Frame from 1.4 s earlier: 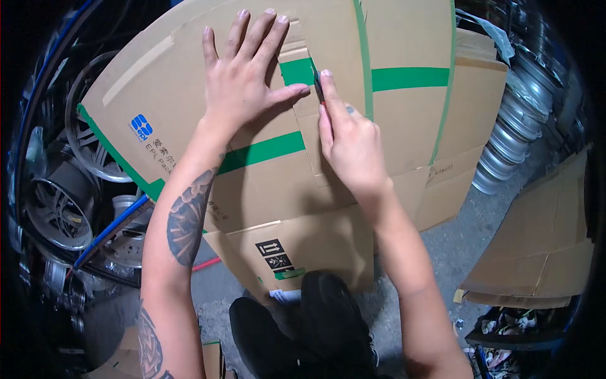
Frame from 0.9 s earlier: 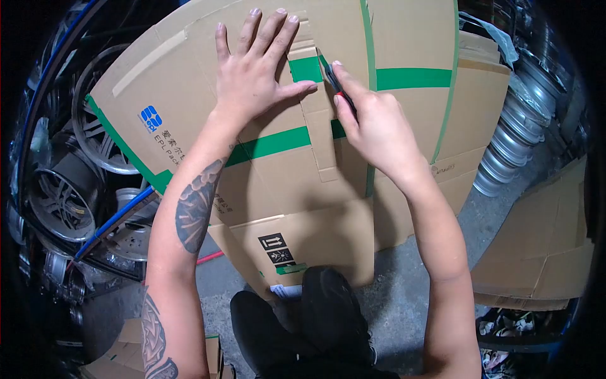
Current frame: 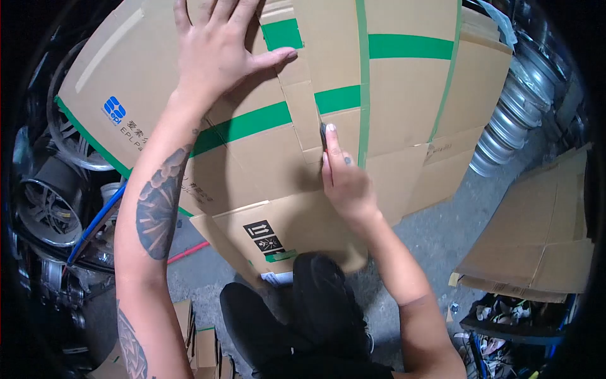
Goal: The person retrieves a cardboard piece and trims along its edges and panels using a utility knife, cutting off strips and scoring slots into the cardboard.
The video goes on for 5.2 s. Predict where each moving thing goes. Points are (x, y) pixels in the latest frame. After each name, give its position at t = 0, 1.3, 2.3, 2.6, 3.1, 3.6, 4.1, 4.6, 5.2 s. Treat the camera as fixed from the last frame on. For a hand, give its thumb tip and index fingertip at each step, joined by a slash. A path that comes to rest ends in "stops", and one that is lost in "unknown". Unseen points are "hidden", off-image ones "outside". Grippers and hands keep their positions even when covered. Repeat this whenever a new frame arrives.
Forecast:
red and black utility knife: (324, 138) (328, 177) (331, 177) (332, 176) (331, 177) (331, 177) (330, 178) (331, 187) (336, 188)
narrow cardboard strip with green tape: (293, 72) (299, 93) (322, 192) stops
left hand: (283, 53)/outside (274, 46)/outside (321, 181)/(313, 147) (320, 186)/(313, 155) stops
right hand: (327, 161)/(331, 129) (330, 194)/(336, 171) (334, 193)/(337, 169) (337, 193)/(338, 169) (337, 194)/(337, 170) (336, 191)/(337, 168) (332, 193)/(336, 171) (333, 201)/(338, 179) (340, 203)/(339, 180)

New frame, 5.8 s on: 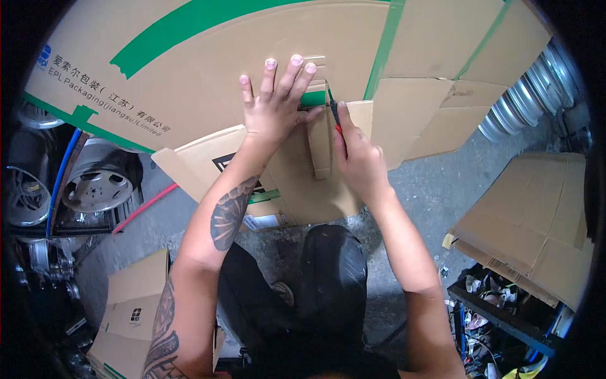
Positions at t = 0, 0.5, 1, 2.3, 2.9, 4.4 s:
red and black utility knife: (335, 114) (332, 116) (330, 133) (335, 191) stops
narrow cardboard strip with green tape: (317, 123) (317, 123) (316, 122) (317, 126) (323, 170) (323, 196)
right hand: (337, 135)/(342, 102) (333, 135)/(340, 105) (330, 147)/(338, 123) (334, 204)/(339, 185) stops

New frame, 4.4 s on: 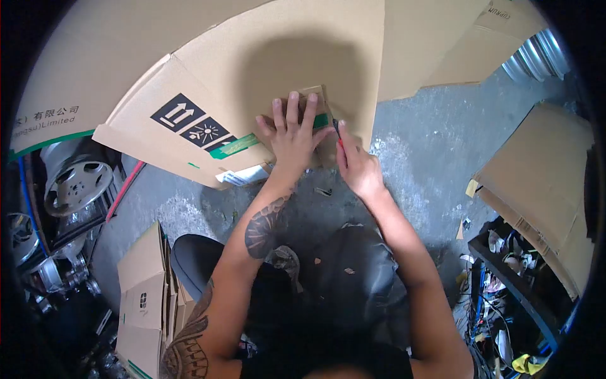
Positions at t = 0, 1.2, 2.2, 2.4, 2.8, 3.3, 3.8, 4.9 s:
narrow cardboard strip with green tape: (322, 135) (323, 134) (324, 132) (323, 132) (325, 126) (306, 123) (324, 129) (321, 128)
left hand: (329, 129)/(313, 97) (321, 143)/(319, 110) (320, 140)/(319, 109) (324, 143)/(303, 110) (332, 143)/(321, 139) (321, 141)/(317, 135) (318, 136)/(311, 104) (321, 134)/(307, 102)

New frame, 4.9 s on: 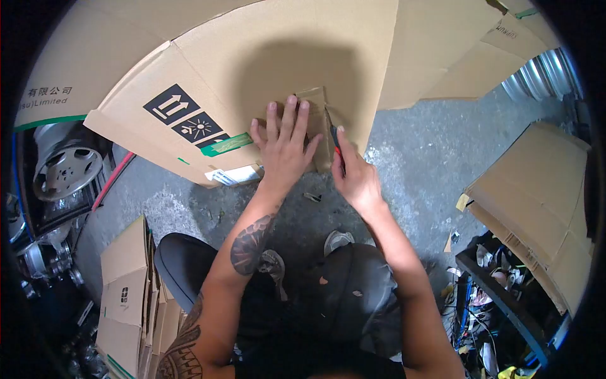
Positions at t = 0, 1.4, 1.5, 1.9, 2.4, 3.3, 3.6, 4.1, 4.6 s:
red and black utility knife: (335, 140) (334, 139) (334, 140) (332, 149) (332, 163) (336, 185) (335, 186) (339, 193) (337, 193)
right hand: (337, 158)/(341, 127) (335, 154)/(339, 129) (334, 154)/(338, 129) (332, 161)/(337, 139) (333, 171)/(337, 153) (336, 193)/(339, 175) (335, 195)/(338, 177) stops

